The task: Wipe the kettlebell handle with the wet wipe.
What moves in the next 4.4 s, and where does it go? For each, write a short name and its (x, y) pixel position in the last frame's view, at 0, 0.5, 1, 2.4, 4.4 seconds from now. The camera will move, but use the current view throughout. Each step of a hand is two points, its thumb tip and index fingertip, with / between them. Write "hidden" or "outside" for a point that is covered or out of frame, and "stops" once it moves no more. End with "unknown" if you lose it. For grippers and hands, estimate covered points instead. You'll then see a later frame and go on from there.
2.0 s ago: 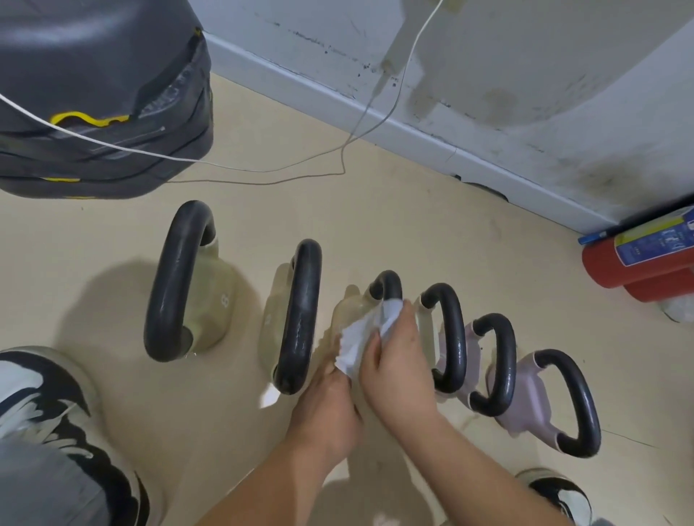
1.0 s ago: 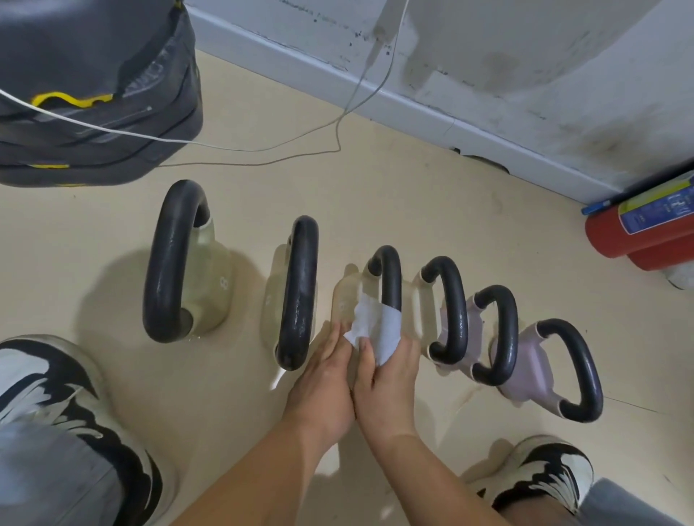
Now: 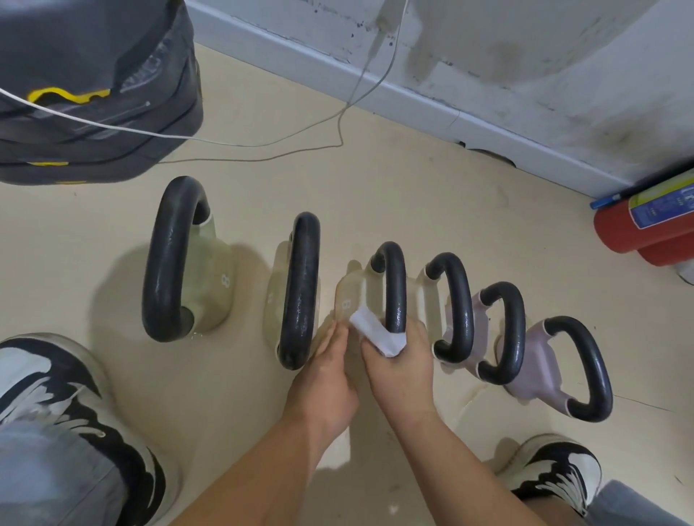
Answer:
white wet wipe: (378, 332) (378, 335) (378, 336) (421, 305) (384, 300)
left hand: (330, 371)/(340, 314) (334, 366)/(342, 311) (372, 359)/(368, 330) (375, 285)/(372, 284) (365, 324)/(377, 324)
right hand: (364, 326)/(377, 332) (357, 327)/(377, 309) (371, 325)/(377, 334) (460, 274)/(444, 286) (379, 309)/(388, 296)

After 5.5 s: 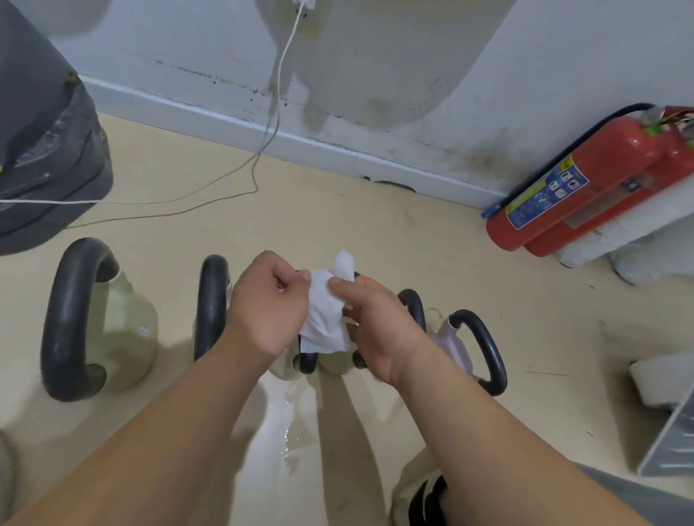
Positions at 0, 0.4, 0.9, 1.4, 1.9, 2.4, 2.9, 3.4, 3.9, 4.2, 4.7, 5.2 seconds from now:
white wet wipe: (325, 309) (323, 310) (312, 316) (331, 287) (313, 301) (305, 289) (297, 276) (304, 327) (305, 337) (307, 355) (304, 370) (298, 391)
left hand: (304, 270)/(297, 283) (317, 257)/(313, 271) (326, 270)/(315, 284) (322, 238)/(325, 257) (281, 252)/(272, 245) (304, 267)/(315, 273) (305, 284)/(309, 284) (299, 334)/(329, 338) (303, 347)/(323, 358) (300, 372)/(307, 363) (299, 375)/(306, 369) (281, 412)/(290, 410)
right hand: (326, 286)/(333, 295) (335, 286)/(339, 293) (323, 271)/(307, 282) (344, 258)/(320, 270) (325, 240)/(327, 224) (300, 246)/(282, 275) (309, 269)/(306, 284) (315, 352)/(295, 347) (318, 360)/(292, 349) (319, 375)/(292, 354) (300, 388)/(276, 374) (308, 414)/(305, 431)

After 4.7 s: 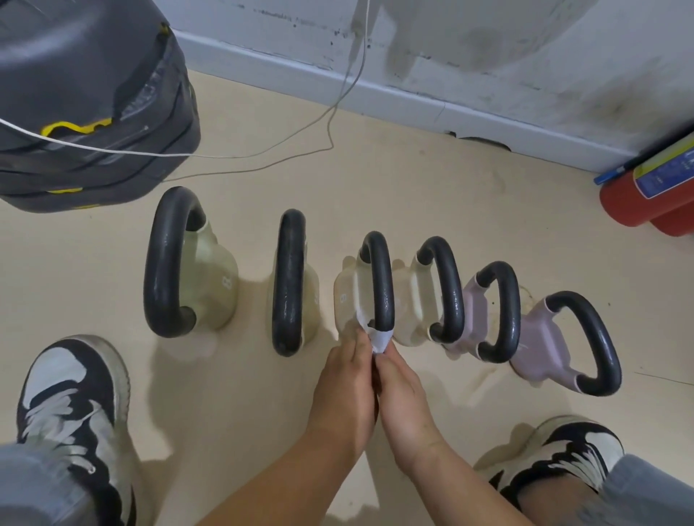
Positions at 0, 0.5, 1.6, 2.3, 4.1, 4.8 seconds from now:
white wet wipe: (377, 337) (369, 357) (386, 338) (376, 383) (287, 205) (282, 261)
left hand: (372, 342)/(379, 337) (352, 376)/(360, 375) (384, 342)/(395, 336) (380, 379)/(382, 380) (305, 212)/(308, 216) (259, 283)/(263, 272)
right hand: (372, 355)/(348, 338) (381, 383)/(376, 399) (410, 373)/(400, 367) (381, 383)/(364, 381) (286, 188)/(258, 211) (262, 272)/(277, 277)

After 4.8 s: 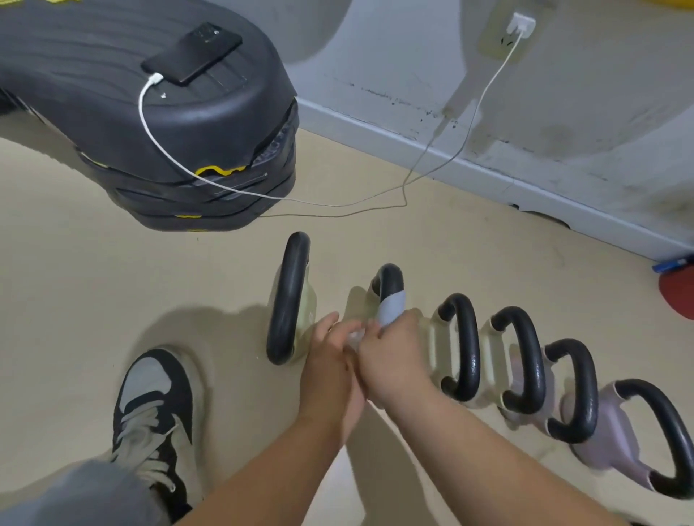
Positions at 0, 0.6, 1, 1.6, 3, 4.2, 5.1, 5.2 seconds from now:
white wet wipe: (386, 312) (387, 310) (388, 294) (389, 308) (440, 370) (392, 278) (406, 291) (401, 284)
left hand: (364, 329)/(363, 318) (358, 333)/(363, 314) (368, 327)/(371, 309) (361, 346)/(381, 333) (338, 379)/(358, 371) (374, 246)/(353, 235) (392, 275)/(388, 278) (391, 276)/(400, 280)
right hand: (369, 319)/(379, 325) (375, 269)/(378, 274) (373, 315)/(392, 298) (376, 278)/(380, 281) (421, 368)/(425, 407) (406, 269)/(429, 251) (402, 236)/(386, 266) (398, 236)/(379, 264)

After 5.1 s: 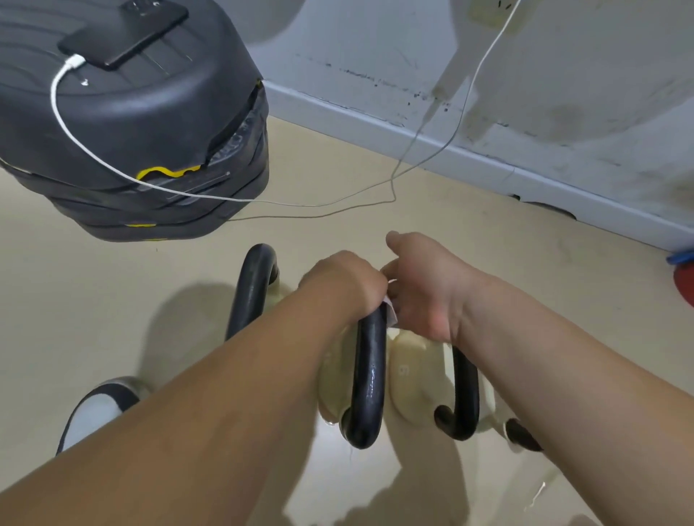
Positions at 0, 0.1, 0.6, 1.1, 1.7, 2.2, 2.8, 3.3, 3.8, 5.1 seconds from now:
white wet wipe: (389, 311) (383, 303) (380, 292) (367, 301) (369, 348) (371, 336) (367, 385) (368, 435) (362, 448) (309, 479)
left hand: (373, 291)/(367, 297) (371, 292)/(381, 299) (359, 290)/(381, 296) (370, 308)/(365, 344) (372, 284)/(366, 292) (372, 368)/(383, 342) (342, 404)/(358, 414) (357, 438)/(370, 403) (354, 442)/(355, 426) (323, 468)/(299, 466)
right hand: (383, 245)/(367, 279) (378, 245)/(358, 277) (374, 243)/(350, 283) (375, 333)/(368, 360) (391, 310)/(370, 306) (374, 377)/(367, 349) (379, 397)/(376, 371) (379, 447)/(356, 414) (371, 460)/(363, 411) (339, 434)/(325, 469)

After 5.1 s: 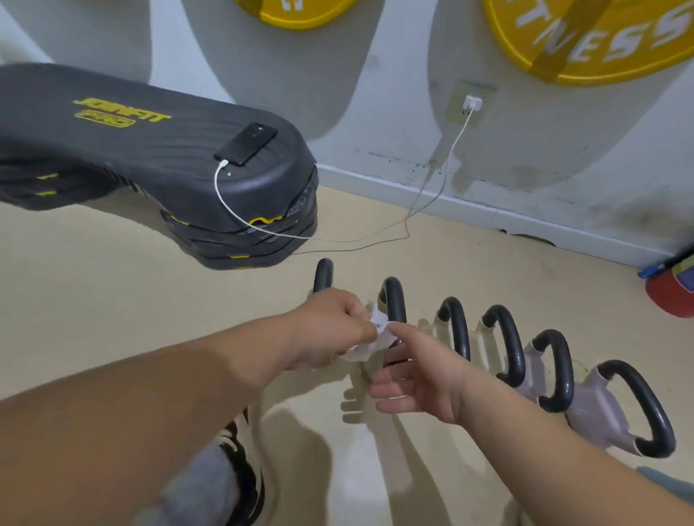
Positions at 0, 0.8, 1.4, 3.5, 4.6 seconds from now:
white wet wipe: (372, 334) (318, 267) (313, 275) (335, 259) (340, 275)
left hand: (378, 330)/(367, 328) (318, 251)/(325, 265) (315, 240)/(323, 260) (328, 269)/(319, 255) (333, 266)/(342, 279)
right hand: (383, 329)/(376, 360) (329, 266)/(323, 265) (327, 239)/(318, 263) (338, 252)/(328, 274) (355, 267)/(342, 274)

